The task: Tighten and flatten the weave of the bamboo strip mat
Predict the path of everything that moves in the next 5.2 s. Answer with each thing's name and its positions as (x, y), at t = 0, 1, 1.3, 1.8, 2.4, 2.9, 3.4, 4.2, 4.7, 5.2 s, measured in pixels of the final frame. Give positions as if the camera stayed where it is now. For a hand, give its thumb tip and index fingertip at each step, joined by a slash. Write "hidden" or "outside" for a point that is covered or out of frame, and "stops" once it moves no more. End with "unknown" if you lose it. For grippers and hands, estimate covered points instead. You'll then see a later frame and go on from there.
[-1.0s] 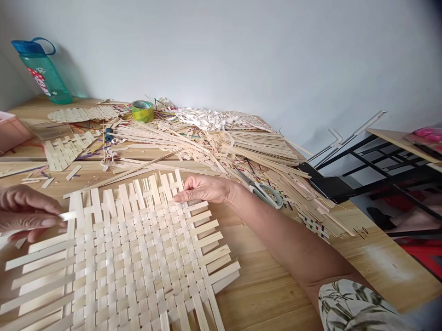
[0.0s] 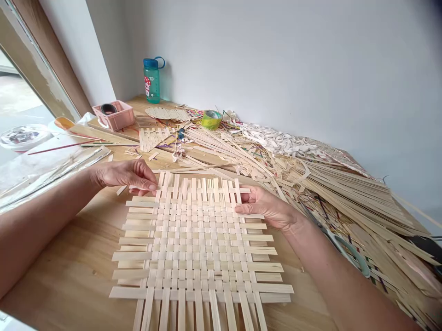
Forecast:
large woven bamboo strip mat: (201, 242) (210, 240) (206, 242) (208, 246) (209, 249) (210, 253) (212, 245) stops
right hand: (234, 211)/(226, 200) (257, 221)/(258, 195) (251, 226)/(258, 204) (241, 228)/(257, 213) (240, 227)/(259, 219) (241, 227)/(258, 221) (226, 227)/(238, 210) (223, 223)/(238, 212) (240, 222)/(248, 208) (246, 223)/(262, 220)

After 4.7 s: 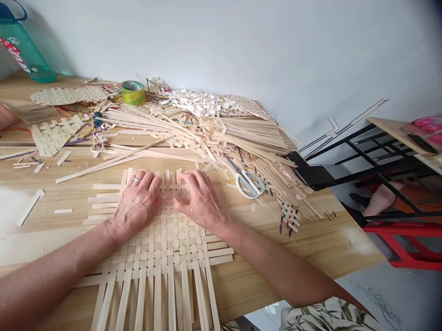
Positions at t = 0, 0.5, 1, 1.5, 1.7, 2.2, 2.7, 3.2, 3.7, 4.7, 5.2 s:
left hand: (157, 189)/(160, 189) (159, 187)/(168, 189) (170, 186)/(173, 187) (170, 185)/(173, 188) (171, 185)/(174, 187) (168, 187)/(174, 186) (145, 191)/(149, 189) (149, 192)/(153, 189) (151, 193)/(155, 195) (153, 194)/(155, 197) (143, 193)/(147, 190)
right hand: (175, 195)/(179, 181) (183, 193)/(194, 185) (184, 194)/(194, 185) (183, 195)/(193, 188) (183, 195)/(193, 189) (182, 194)/(194, 187) (163, 199)/(170, 190) (163, 199)/(170, 191) (160, 200)/(170, 190) (159, 200)/(168, 191) (163, 201)/(167, 192)

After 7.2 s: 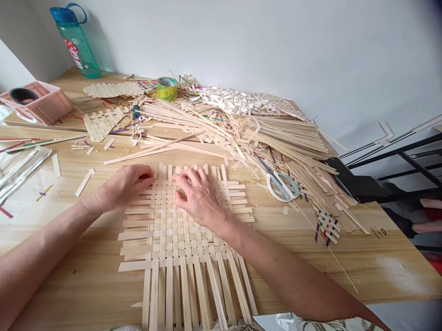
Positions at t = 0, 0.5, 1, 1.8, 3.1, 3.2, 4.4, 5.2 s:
large woven bamboo strip mat: (190, 217) (190, 218) (191, 219) (190, 214) (207, 213) stops
left hand: (157, 179)/(148, 187) (155, 181)/(148, 189) (154, 181)/(145, 189) (170, 193)/(174, 180) (169, 173)/(173, 174) (169, 173)/(173, 173) (174, 169)/(169, 175) (175, 173)/(173, 179)
right hand: (181, 190)/(174, 183) (180, 191)/(174, 183) (178, 191)/(173, 183) (227, 222)/(229, 205) (179, 184)/(182, 172) (179, 184)/(183, 173) (179, 187)/(184, 173) (178, 188)/(184, 174)

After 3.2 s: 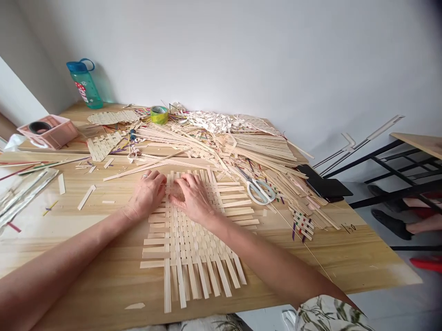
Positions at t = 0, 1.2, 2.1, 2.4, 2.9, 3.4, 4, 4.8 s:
large woven bamboo strip mat: (195, 220) (195, 221) (195, 222) (195, 222) (195, 222) (195, 223) (193, 221) (177, 219)
left hand: (162, 185)/(165, 186) (166, 182)/(162, 187) (167, 185)/(165, 190) (166, 186)/(166, 190) (166, 186)/(167, 187) (163, 188)/(166, 189) (165, 185)/(162, 189) (165, 170)/(160, 173)
right hand: (171, 195)/(174, 185) (171, 197)/(175, 185) (170, 198)/(175, 186) (170, 198)/(174, 187) (170, 198)/(174, 187) (169, 198)/(173, 187) (168, 199)/(172, 188) (206, 211)/(207, 196)

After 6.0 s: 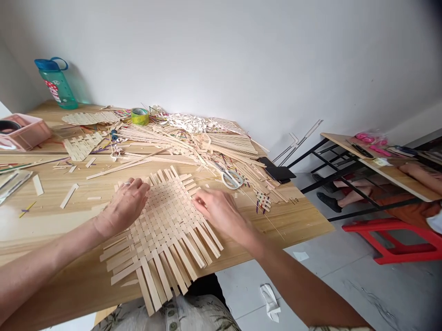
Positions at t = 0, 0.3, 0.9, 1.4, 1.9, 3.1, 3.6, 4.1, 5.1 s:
left hand: (144, 196)/(148, 196) (146, 195)/(149, 195) (148, 194)/(153, 189) (154, 189)/(155, 189) (154, 192)/(155, 189) (153, 190)/(155, 189) (146, 192)/(152, 189) (127, 201)/(130, 200) (129, 201)/(134, 199)
right hand: (195, 200)/(197, 206) (173, 183)/(171, 184) (171, 185)/(166, 184) (170, 186)/(168, 184) (172, 186)/(169, 185) (174, 186)/(171, 186) (172, 187)/(168, 187) (153, 194)/(147, 193) (156, 194)/(149, 195)

